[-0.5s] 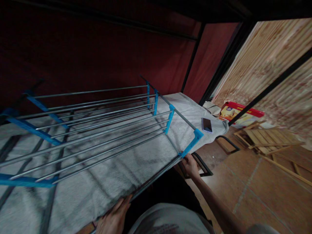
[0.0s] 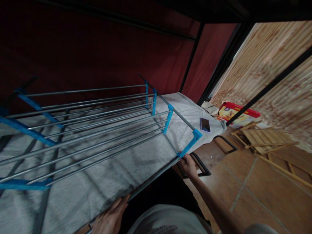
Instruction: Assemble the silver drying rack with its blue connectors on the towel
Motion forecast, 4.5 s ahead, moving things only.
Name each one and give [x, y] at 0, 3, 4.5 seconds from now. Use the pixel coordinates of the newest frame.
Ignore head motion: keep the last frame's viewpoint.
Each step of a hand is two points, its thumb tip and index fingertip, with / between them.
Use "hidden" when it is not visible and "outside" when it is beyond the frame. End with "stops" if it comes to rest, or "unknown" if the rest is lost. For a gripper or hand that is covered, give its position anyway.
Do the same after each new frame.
silver drying rack with blue connectors: [107, 130] [92, 141] [105, 138]
left hand: [122, 208]/[129, 197] outside outside
right hand: [181, 160]/[179, 157] outside outside

